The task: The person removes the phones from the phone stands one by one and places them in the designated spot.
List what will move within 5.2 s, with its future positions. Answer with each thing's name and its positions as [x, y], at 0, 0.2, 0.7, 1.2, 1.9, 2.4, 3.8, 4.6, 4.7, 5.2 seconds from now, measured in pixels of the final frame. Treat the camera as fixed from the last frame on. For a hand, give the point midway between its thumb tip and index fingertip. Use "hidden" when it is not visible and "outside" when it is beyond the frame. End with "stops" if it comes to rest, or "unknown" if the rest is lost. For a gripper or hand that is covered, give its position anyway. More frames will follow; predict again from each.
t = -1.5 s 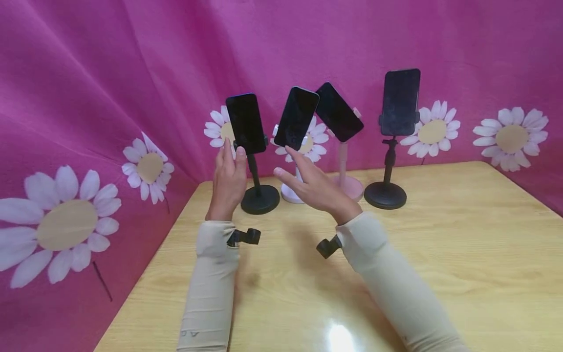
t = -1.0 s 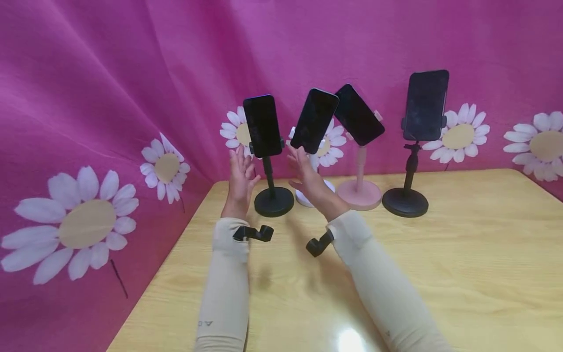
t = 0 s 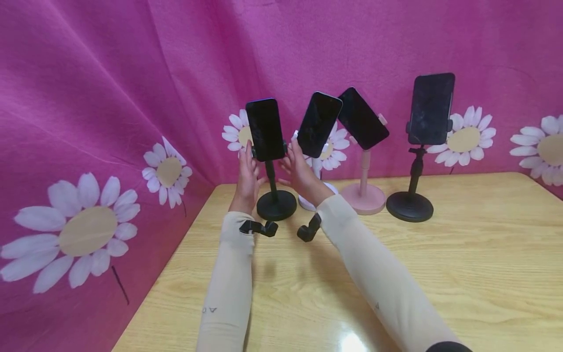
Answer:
black phone with blue-purple edge: [266, 130] [266, 130] [267, 135] [275, 142] [304, 152] [336, 157] [341, 157] stops
dark green phone stand: [271, 178] [271, 178] [274, 184] [279, 190] [305, 209] [332, 217] [337, 220] stops
left hand: [252, 147] [252, 146] [257, 150] [271, 158] [300, 175] [329, 185] [327, 191] stops
right hand: [291, 142] [291, 142] [290, 146] [292, 161] [321, 177] [353, 185] [359, 182] [340, 151] stops

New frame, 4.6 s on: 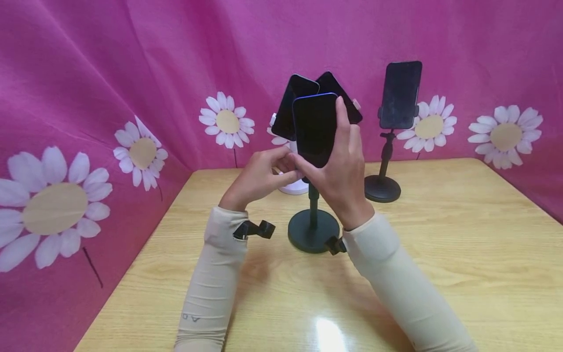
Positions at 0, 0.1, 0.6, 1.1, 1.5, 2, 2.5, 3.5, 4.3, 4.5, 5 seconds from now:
black phone with blue-purple edge: [315, 135] [316, 135] [317, 136] [315, 137] [318, 138] [322, 141] [318, 142] [398, 148] [398, 208] [399, 218] [398, 226]
right hand: [315, 132] [316, 133] [319, 133] [318, 133] [319, 133] [322, 134] [319, 135] [393, 134] [391, 207] [389, 218] [390, 224]

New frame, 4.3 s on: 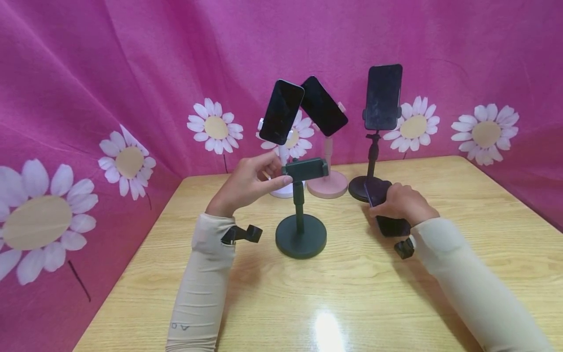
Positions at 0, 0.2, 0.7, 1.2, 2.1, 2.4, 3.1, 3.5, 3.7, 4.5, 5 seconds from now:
black phone with blue-purple edge: [385, 207] [389, 216] [386, 224] [380, 221] stops
dark green phone stand: [299, 200] [299, 200] [299, 201] [299, 200] [286, 196] [268, 193] [226, 186] [219, 185] [215, 185] stops
left hand: [290, 177] [290, 177] [290, 177] [290, 177] [275, 172] [257, 167] [212, 159] [202, 158] [198, 159] [195, 157] [215, 128]
right hand: [378, 206] [377, 217] [378, 223] [377, 224] [376, 223] [377, 223] [376, 222] [376, 222] [376, 222] [376, 222] [343, 180]

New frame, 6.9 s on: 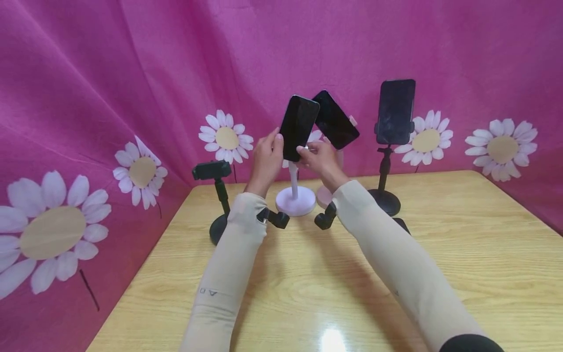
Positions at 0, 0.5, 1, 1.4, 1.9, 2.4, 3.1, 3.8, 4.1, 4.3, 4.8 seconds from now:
black phone with silver edge: [298, 128] [307, 143] [316, 162] [310, 169] [309, 171] stops
white phone stand: [294, 178] [300, 195] [309, 218] [312, 224] [312, 227] stops
left hand: [284, 133] [291, 151] [298, 174] [297, 189] [298, 195] [297, 194] [292, 195] [293, 196] [290, 197] stops
right hand: [300, 149] [307, 165] [318, 191] [327, 200] [331, 200] [324, 187] [294, 152] stops

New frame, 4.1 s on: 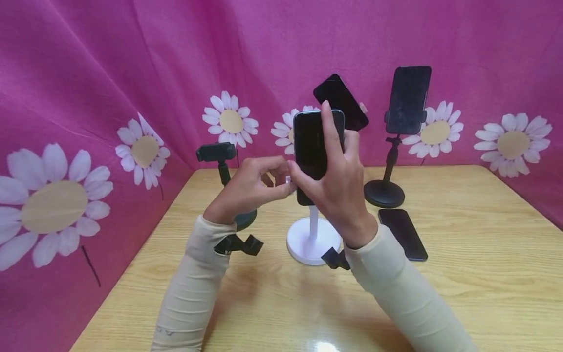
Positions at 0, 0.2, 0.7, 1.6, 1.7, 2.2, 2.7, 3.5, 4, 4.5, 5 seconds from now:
black phone with silver edge: [316, 156] [315, 157] [316, 158] [310, 164] [309, 164] [314, 162] [360, 155] [371, 184] [367, 213] [367, 226] [368, 231]
right hand: [309, 139] [308, 139] [309, 139] [304, 145] [303, 145] [308, 142] [355, 133] [364, 166] [355, 197] [356, 209] [358, 214]

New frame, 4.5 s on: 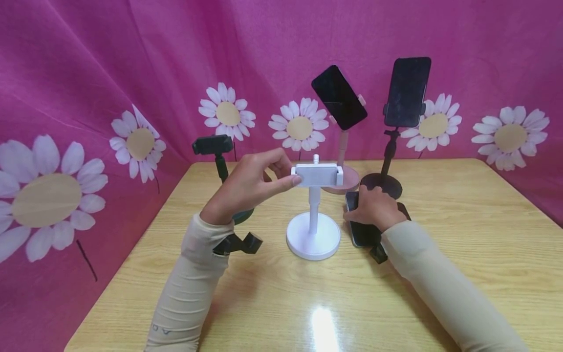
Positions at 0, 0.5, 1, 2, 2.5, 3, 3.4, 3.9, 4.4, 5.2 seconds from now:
white phone stand: [314, 204] [314, 204] [315, 203] [295, 178] [286, 162] [283, 155] [281, 155] stops
left hand: [298, 179] [299, 178] [299, 179] [282, 151] [274, 134] [268, 127] [266, 126] [263, 126] [269, 122] [321, 108]
right hand: [354, 203] [356, 208] [355, 212] [357, 213] [357, 213] [356, 213] [357, 213] [357, 212] [357, 205] [353, 109]

